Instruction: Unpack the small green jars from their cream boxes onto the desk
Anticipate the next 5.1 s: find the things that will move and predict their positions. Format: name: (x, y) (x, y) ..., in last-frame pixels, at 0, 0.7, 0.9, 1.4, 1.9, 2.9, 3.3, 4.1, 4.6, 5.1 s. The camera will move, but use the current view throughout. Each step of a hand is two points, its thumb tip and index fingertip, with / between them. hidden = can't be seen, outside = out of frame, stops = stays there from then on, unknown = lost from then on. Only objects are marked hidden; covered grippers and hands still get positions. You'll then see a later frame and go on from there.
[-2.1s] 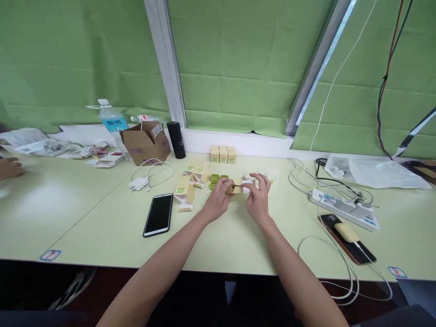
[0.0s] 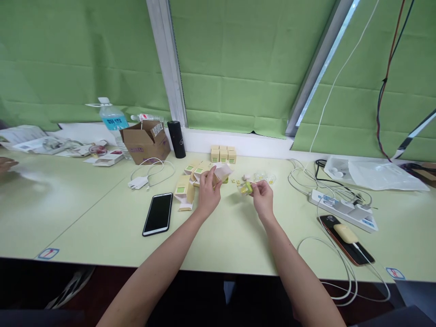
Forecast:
cream cardboard box: (219, 174) (228, 182) (235, 185) (243, 181) (240, 180) (239, 185) (241, 183) (240, 185) (242, 187) (235, 187)
small green jar: (248, 188) (237, 199) stops
clear plastic cover: (242, 185) (237, 204) stops
left hand: (219, 182)/(216, 167) (221, 175)/(228, 177) (226, 178)/(231, 180) (233, 187)/(227, 179) (237, 192)/(229, 179) (239, 191)/(231, 182) (236, 187)/(232, 183) (241, 195)/(233, 182) (241, 193)/(238, 189) (233, 184)/(232, 190)
right hand: (252, 182)/(254, 188) (244, 186)/(242, 180) (241, 187)/(237, 183) (250, 183)/(245, 180) (244, 185)/(244, 181) (245, 183)/(248, 181) (245, 183)/(244, 180) (244, 184)/(243, 181) (242, 188)/(244, 185) (242, 187)/(240, 188)

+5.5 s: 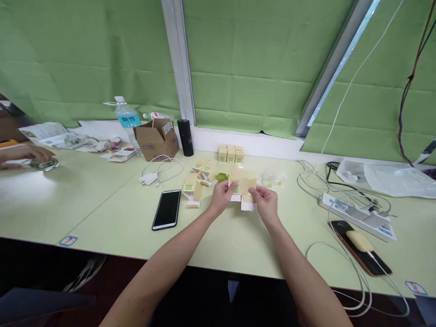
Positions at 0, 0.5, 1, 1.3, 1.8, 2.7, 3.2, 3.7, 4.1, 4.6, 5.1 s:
cream cardboard box: (243, 187) (217, 174) (202, 187) (201, 185) (203, 185) (201, 180) stops
small green jar: (245, 199) (245, 199) (245, 199) (245, 199) (245, 199) (244, 196) (243, 196) (242, 198) (243, 195) (249, 188) (229, 179)
left hand: (239, 182)/(238, 188) (211, 172)/(209, 178) (195, 179)/(191, 186) (193, 179)/(189, 184) (195, 176)/(191, 176) (217, 189)/(221, 191) (237, 201)/(243, 189) (243, 205)/(243, 193) (244, 205)/(244, 195) (245, 198)/(242, 180) (232, 180)/(226, 173)
right hand: (249, 187)/(248, 191) (256, 182)/(254, 183) (256, 184)/(254, 185) (257, 185)/(254, 185) (258, 186)/(255, 186) (245, 203)/(243, 192) (245, 200)/(242, 194) (247, 196)/(243, 196) (249, 192)/(246, 192) (253, 184)/(253, 187) (246, 205)/(244, 205)

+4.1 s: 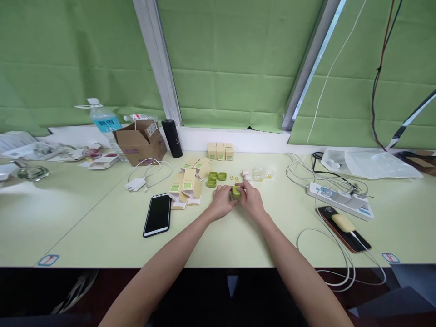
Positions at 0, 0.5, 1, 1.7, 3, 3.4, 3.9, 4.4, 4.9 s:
small green jar: (235, 192) (239, 185) (220, 177) (222, 178) (222, 181) (223, 187) (227, 183) (225, 184) (225, 186)
clear plastic cover: (234, 199) (236, 196) (235, 197) (270, 181) (267, 177) stops
left hand: (237, 201)/(236, 192) (237, 194)/(233, 177) (222, 178)/(217, 171) (225, 180)/(219, 173) (224, 180)/(221, 178) (225, 181)/(224, 184) (227, 183)/(227, 179) (225, 181)/(223, 181) (227, 182)/(226, 179)
right hand: (240, 188)/(238, 189) (243, 180)/(244, 183) (239, 201)/(236, 202) (271, 186)/(269, 182) (234, 187)/(232, 185) (229, 190)/(225, 184) (235, 185)/(229, 185) (228, 190)/(225, 182) (231, 188)/(228, 182)

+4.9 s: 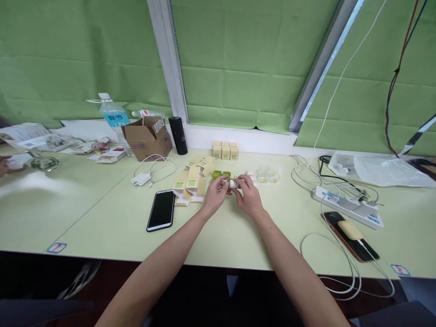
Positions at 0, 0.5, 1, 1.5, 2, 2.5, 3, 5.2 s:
small white figurine: (232, 184) (232, 185) (235, 183) (251, 174) (253, 190) (254, 189) hidden hidden
left hand: (231, 181)/(230, 178) (228, 186)/(232, 180) (232, 189)/(233, 178) (225, 184)/(224, 174) (225, 184)/(222, 173) (226, 185)/(225, 174) (231, 186)/(229, 175) unknown
right hand: (235, 188)/(232, 181) (234, 189)/(229, 181) (236, 187)/(232, 180) (252, 180)/(251, 172) (259, 194)/(254, 188) (257, 195)/(255, 186) (242, 187)/(246, 191) (235, 193)/(239, 181)

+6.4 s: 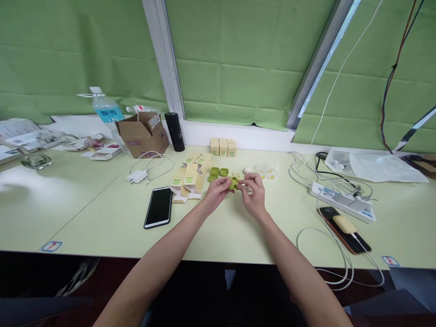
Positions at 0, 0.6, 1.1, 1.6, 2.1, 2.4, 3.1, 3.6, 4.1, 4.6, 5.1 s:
small green jar: (233, 183) (215, 171) (215, 177) hidden hidden hidden (215, 178) stops
left hand: (231, 179)/(233, 183) (218, 172)/(214, 167) (222, 179)/(219, 179) (229, 184)/(228, 186) (227, 183)/(225, 182) (221, 182)/(222, 181) (207, 184)/(212, 180) (202, 174)/(205, 172) (209, 176)/(213, 174) (211, 178)/(215, 176) (211, 178)/(215, 177)
right hand: (242, 183)/(238, 184) (241, 179)/(237, 182) (234, 194)/(234, 196) (225, 210)/(225, 213) (225, 210)/(224, 213) (225, 210)/(224, 213) (226, 210)/(224, 213) (247, 175)/(243, 177) (240, 160)/(237, 147) (237, 158)/(234, 146) (234, 158)/(232, 150)

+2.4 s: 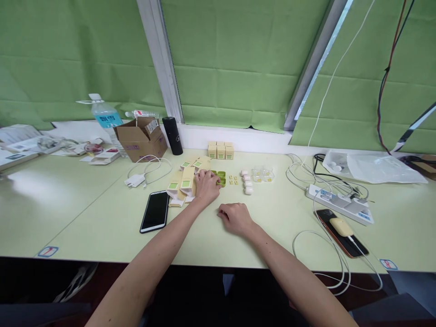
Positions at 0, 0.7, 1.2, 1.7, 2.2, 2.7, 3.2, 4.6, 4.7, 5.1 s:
cream cardboard box: (230, 152) (230, 152) (230, 152) (230, 152) (230, 152) (228, 152) (228, 152) (225, 212) stops
left hand: (218, 185)/(219, 184) (204, 187)/(209, 183) (199, 177)/(203, 176) (206, 179)/(210, 178) (208, 181)/(212, 179) stops
right hand: (222, 214)/(222, 217) (223, 213)/(221, 216) (244, 178)/(240, 180) (237, 163)/(235, 150) (235, 161)/(232, 149) (232, 161)/(230, 153) (233, 159)/(229, 153) (228, 159)/(224, 146) (226, 160)/(222, 148) (227, 159)/(221, 151)

